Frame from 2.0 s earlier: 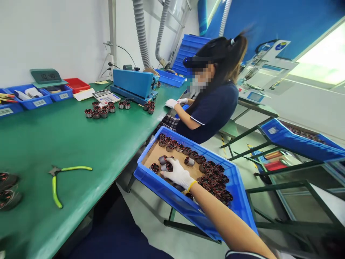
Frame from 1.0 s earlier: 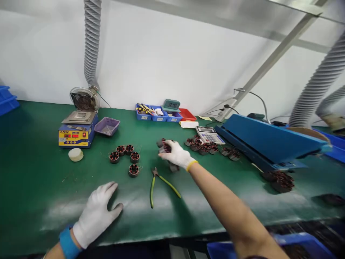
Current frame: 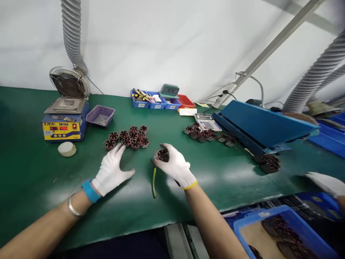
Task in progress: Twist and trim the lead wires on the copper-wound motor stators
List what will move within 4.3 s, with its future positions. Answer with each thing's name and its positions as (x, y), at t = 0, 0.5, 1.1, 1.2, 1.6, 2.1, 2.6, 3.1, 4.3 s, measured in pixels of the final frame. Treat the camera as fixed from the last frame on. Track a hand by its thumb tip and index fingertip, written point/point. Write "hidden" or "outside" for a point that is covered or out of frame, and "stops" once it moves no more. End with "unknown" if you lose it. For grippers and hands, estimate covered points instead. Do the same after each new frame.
copper-wound stator with long leads: (163, 155) (119, 189) (118, 190) (122, 191) (120, 187) (123, 187) (122, 189) (123, 192) (127, 195)
left hand: (132, 168)/(126, 145) (123, 197)/(125, 166) (123, 193)/(123, 165) (123, 193)/(122, 165) (125, 196)/(116, 162) (124, 198)/(116, 161) (125, 193)/(123, 167) (127, 198)/(125, 184) (126, 195)/(130, 192)
right hand: (154, 160)/(157, 146) (125, 194)/(122, 190) (122, 195)/(116, 180) (130, 183)/(129, 170) (137, 193)/(139, 183) (126, 198)/(126, 180) (125, 199)/(122, 187) (134, 193)/(133, 194) (133, 189)/(135, 193)

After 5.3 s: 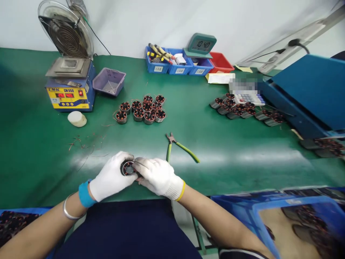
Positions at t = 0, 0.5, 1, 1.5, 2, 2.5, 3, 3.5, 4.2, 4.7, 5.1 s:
copper-wound stator with long leads: (128, 168) (128, 174) (127, 178) (124, 186) (122, 182) (127, 173) (127, 170) (127, 175) (129, 175) stops
left hand: (132, 172)/(133, 159) (128, 166)/(129, 166) (119, 158)/(136, 179) (117, 187)/(133, 186) (120, 171)/(133, 183) (132, 180)/(132, 164) (136, 174)/(128, 145) (125, 184)/(129, 150) (122, 168)/(125, 167) (133, 179)/(128, 173) (133, 182)/(130, 174)
right hand: (137, 178)/(133, 164) (130, 180)/(137, 176) (136, 179)/(141, 190) (134, 185)/(143, 198) (130, 180)/(141, 193) (136, 174)/(139, 182) (143, 173)/(134, 155) (140, 154)/(139, 141) (147, 161)/(141, 153) (133, 155)/(132, 156) (144, 162)/(144, 160)

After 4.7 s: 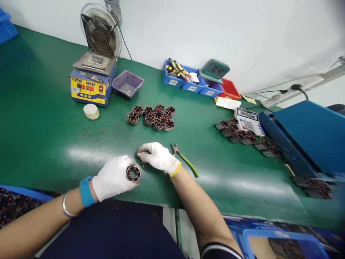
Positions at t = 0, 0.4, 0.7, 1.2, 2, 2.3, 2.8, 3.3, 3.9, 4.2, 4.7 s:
copper-wound stator with long leads: (133, 173) (134, 176) (135, 178) (134, 173) (134, 173) (134, 182) (133, 174) (132, 179) (125, 171) stops
left hand: (136, 180)/(132, 172) (136, 183)/(133, 174) (135, 183)/(134, 176) (136, 180)/(136, 170) (133, 172)/(138, 169) (127, 200)/(136, 195) (134, 190)/(139, 178) unknown
right hand: (140, 156)/(138, 157) (148, 165)/(148, 164) (142, 162)/(143, 157) (147, 193)/(143, 185) (146, 177)/(143, 178) (146, 183)/(145, 187) (147, 183)/(145, 186) (144, 181)/(144, 182) (133, 190)/(130, 180) (126, 186)/(131, 165) (140, 180)/(140, 164)

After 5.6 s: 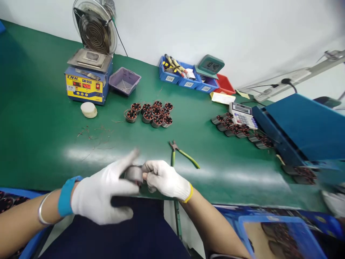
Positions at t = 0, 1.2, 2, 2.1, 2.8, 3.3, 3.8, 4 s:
copper-wound stator with long leads: (134, 176) (131, 171) (132, 173) (132, 173) (129, 171) stops
left hand: (127, 201)/(137, 190) (134, 177)/(136, 167) (133, 178)/(135, 172) (131, 180)/(135, 171) (136, 179)/(127, 169) (134, 177)/(128, 170) (133, 175)/(129, 170) (131, 176)/(128, 169)
right hand: (144, 177)/(143, 180) (147, 162)/(147, 161) (143, 171)/(140, 173) (152, 170)/(150, 174) (157, 171)/(154, 170) (158, 154)/(156, 152) (144, 174)/(145, 159) (149, 162)/(149, 163)

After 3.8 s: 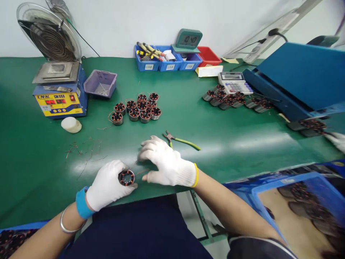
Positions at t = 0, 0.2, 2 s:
copper-wound stator with long leads: (126, 178) (124, 178) (128, 166)
left hand: (132, 181)/(127, 176) (130, 182)/(126, 176) (130, 167)/(128, 168)
right hand: (141, 177)/(139, 161) (144, 163)/(144, 163) unknown

